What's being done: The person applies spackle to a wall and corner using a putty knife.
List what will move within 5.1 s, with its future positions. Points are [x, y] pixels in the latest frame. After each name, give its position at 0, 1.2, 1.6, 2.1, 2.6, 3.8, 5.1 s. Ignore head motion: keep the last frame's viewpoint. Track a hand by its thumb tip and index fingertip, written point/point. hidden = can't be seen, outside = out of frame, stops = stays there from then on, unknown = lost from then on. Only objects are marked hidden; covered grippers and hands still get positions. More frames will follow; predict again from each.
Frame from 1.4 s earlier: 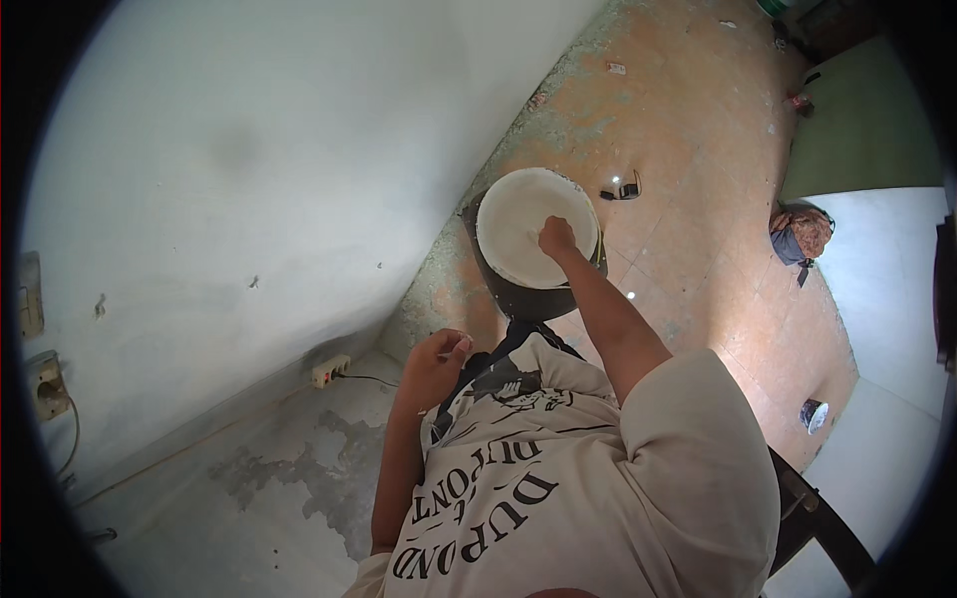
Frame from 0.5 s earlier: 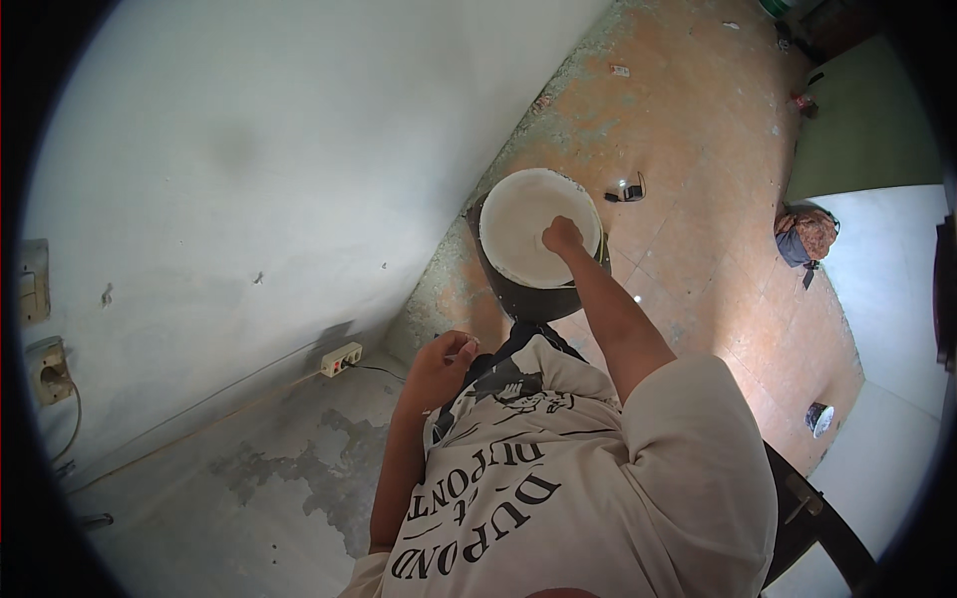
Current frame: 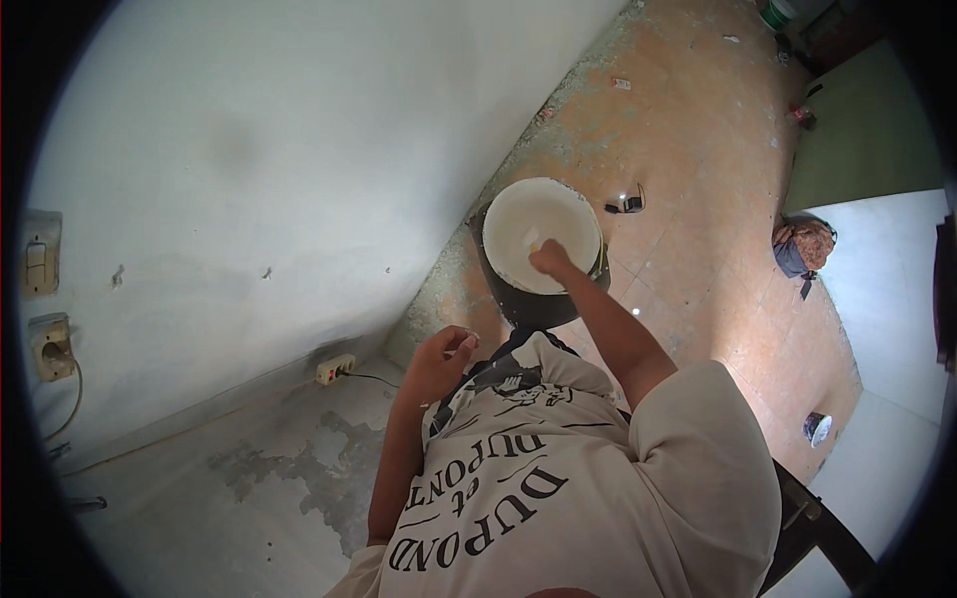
paintbrush with yellow and orange handle: [534, 247] [514, 256] [514, 257] [513, 260] [520, 258] [460, 244] [259, 476]
right hand: [531, 254]/[539, 255] [508, 269]/[513, 281] [508, 268]/[511, 285] [512, 269]/[514, 284] [514, 269]/[516, 286] [474, 283]/[475, 288] [338, 392]/[348, 388]

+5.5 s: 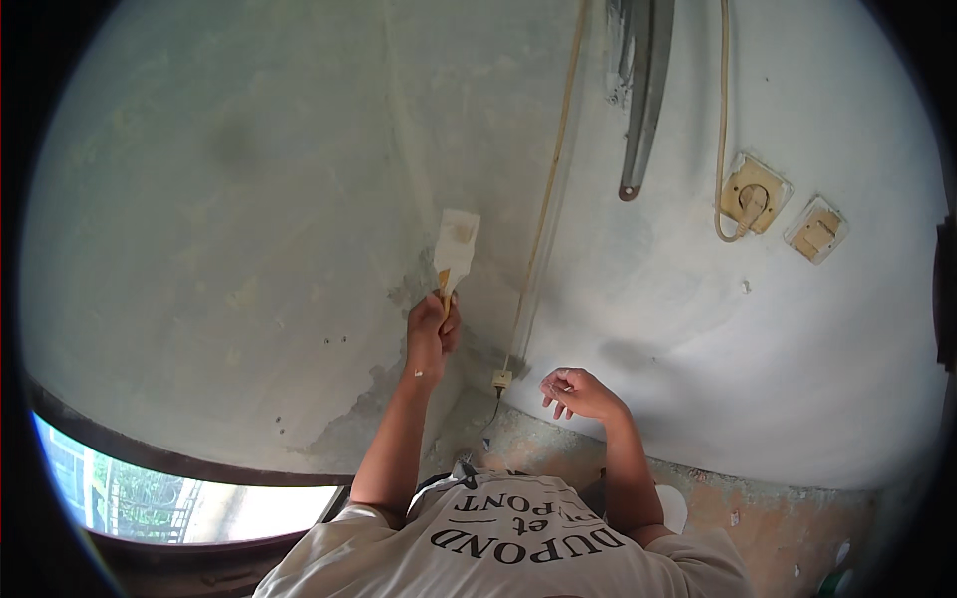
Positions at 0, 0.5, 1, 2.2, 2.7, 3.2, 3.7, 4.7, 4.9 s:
paintbrush with yellow and orange handle: [449, 274] [470, 279] [454, 250] [445, 289] [436, 239] [449, 280] [466, 218] [466, 190] [484, 278]
left hand: [438, 292]/[455, 304] [463, 314]/[466, 311] [452, 259]/[459, 279] [443, 295]/[446, 311] [433, 270]/[433, 268] [443, 286]/[446, 304] [463, 253]/[459, 258] [464, 226]/[463, 231] [479, 306]/[479, 310]
right hand: [544, 389]/[545, 392] [521, 376]/[524, 385] [502, 381]/[504, 390] [495, 404]/[502, 409] [484, 400]/[490, 401] [489, 406]/[493, 395] [491, 412]/[491, 398] [488, 409]/[494, 394] [490, 418]/[496, 404]

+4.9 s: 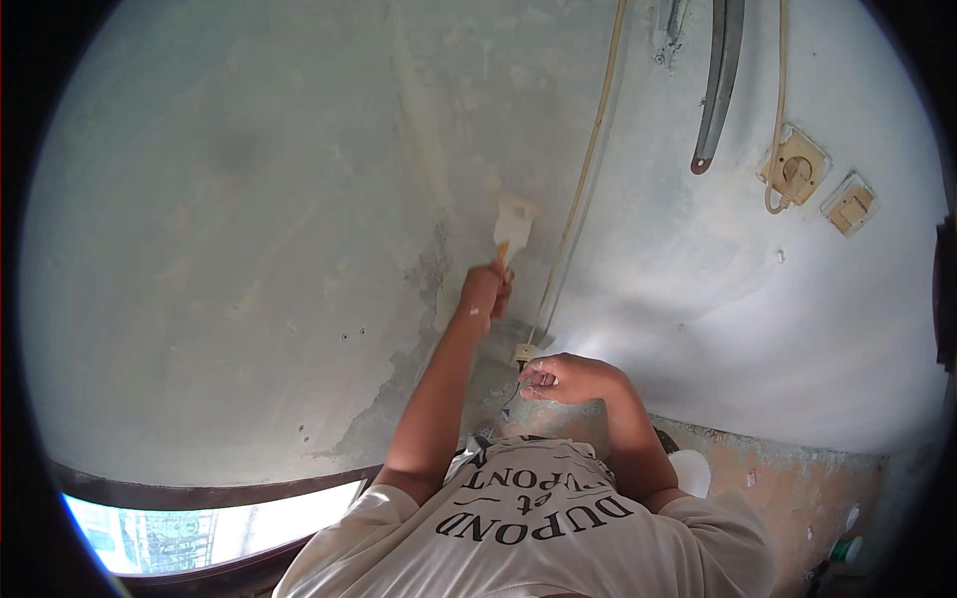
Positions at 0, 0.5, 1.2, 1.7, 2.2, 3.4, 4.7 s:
paintbrush with yellow and orange handle: [505, 247] [473, 210] [472, 227] [461, 214] [433, 109] [407, 73] [483, 243]
left hand: [502, 277]/[503, 281] [472, 225]/[475, 235] [469, 262]/[468, 259] [459, 231]/[465, 240] [438, 147]/[438, 144] [406, 101]/[413, 111] [487, 274]/[496, 261]
right hand: [523, 396]/[526, 379] [522, 383]/[526, 363] [528, 399]/[530, 383] [524, 398]/[527, 379] [503, 377]/[502, 353] [512, 392]/[515, 372] [500, 279]/[486, 287]

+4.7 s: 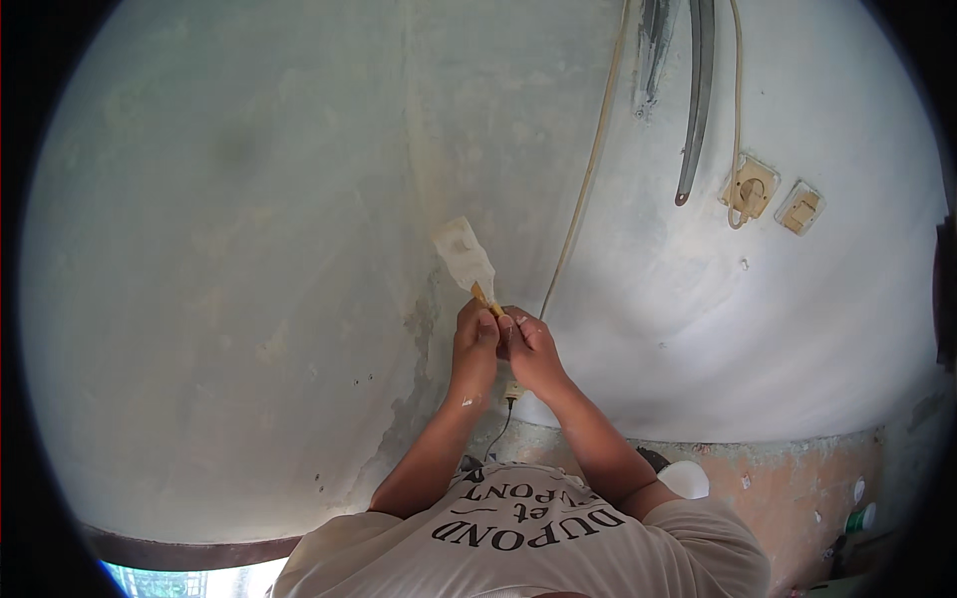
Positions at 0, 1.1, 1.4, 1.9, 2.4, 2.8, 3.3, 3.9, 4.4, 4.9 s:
paintbrush with yellow and orange handle: [478, 287] [486, 271] [511, 166] [532, 180] [523, 259] [510, 101] [495, 300] [543, 120] [507, 335] [552, 423]
left hand: [484, 316]/[489, 303] [437, 303]/[436, 280] [447, 299]/[448, 278] [452, 305]/[455, 283] [461, 311]/[461, 281] [458, 313]/[457, 282] [443, 308]/[441, 275] [453, 308]/[448, 279] [443, 304]/[441, 276] [527, 336]/[541, 336]
right hand: [499, 318]/[485, 328] [486, 272]/[474, 294] [509, 169]/[488, 196] [522, 193]/[507, 230] [524, 265]/[515, 277] [496, 113]/[479, 141] [494, 299]/[480, 320] [538, 135]/[515, 177] [509, 341]/[503, 364] [554, 438]/[550, 452]

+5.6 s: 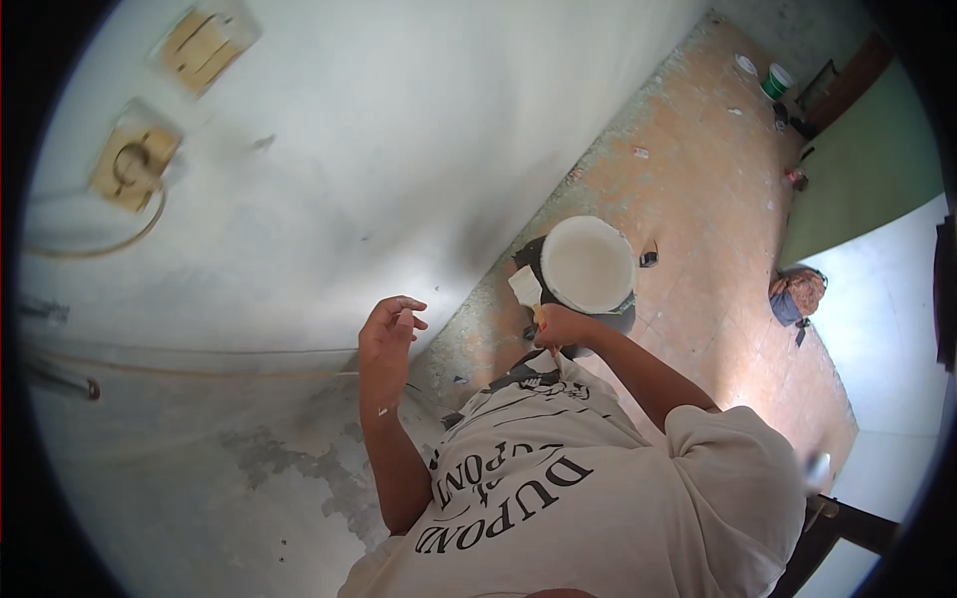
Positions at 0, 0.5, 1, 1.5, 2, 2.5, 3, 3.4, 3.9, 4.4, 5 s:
paintbrush with yellow and orange handle: [534, 303] [587, 286] [584, 282] [575, 277] [573, 269] [572, 271] [568, 265] [562, 265] [553, 278] [550, 295] [573, 280]
left hand: [407, 311]/[415, 305] [517, 295]/[521, 295] [530, 305]/[532, 307] [542, 313]/[543, 314] [545, 317]/[546, 318] [545, 320]/[546, 323] [547, 319]/[548, 320] [545, 317]/[546, 318] [545, 314]/[547, 314] [553, 306]/[555, 308] [554, 303]/[555, 302]
right hand: [537, 347]/[540, 342] [578, 321]/[584, 318] [578, 293]/[583, 299] [573, 276]/[570, 283] [573, 266]/[566, 276] [571, 269]/[566, 278] [566, 261]/[563, 269] [563, 267]/[561, 274] [552, 285]/[555, 293] [549, 304]/[557, 310] [586, 294]/[580, 295]

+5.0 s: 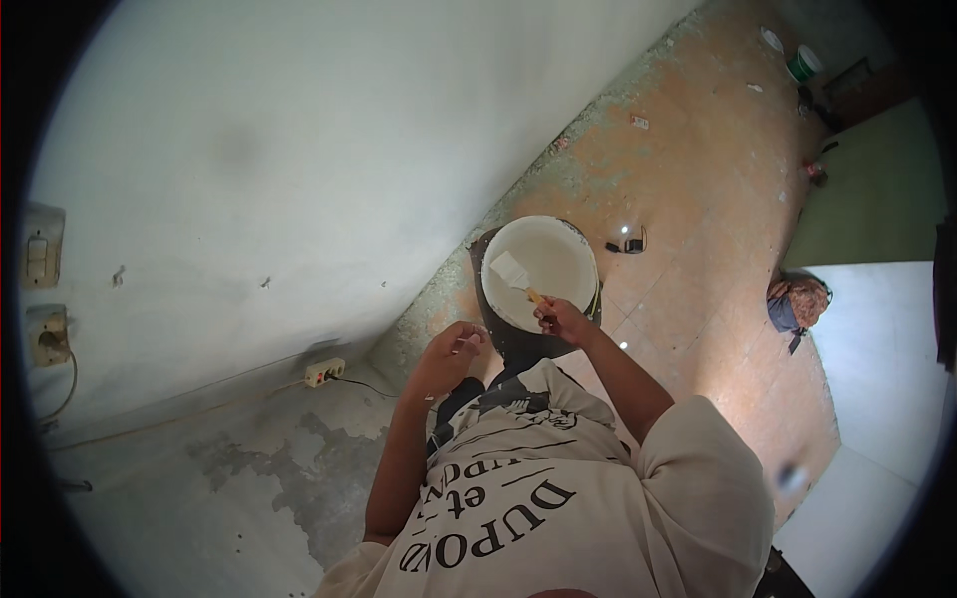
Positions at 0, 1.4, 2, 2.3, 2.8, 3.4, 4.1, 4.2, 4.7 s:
paintbrush with yellow and orange handle: [525, 287] [249, 434] [207, 477] [218, 447] [227, 422] [189, 422] [107, 435] [80, 457] hidden
left hand: [475, 339]/[481, 333] [270, 439]/[273, 427] [232, 486]/[228, 469] [252, 467]/[240, 451] [261, 447]/[244, 434] [233, 482]/[199, 449] [148, 533]/[129, 529] [145, 542]/[130, 537] unknown
right hand: [538, 304]/[531, 304] [319, 390]/[308, 389] [251, 466]/[232, 471] [254, 443]/[229, 474] [265, 439]/[237, 447] [233, 420]/[206, 423] [81, 444]/[75, 429] unknown

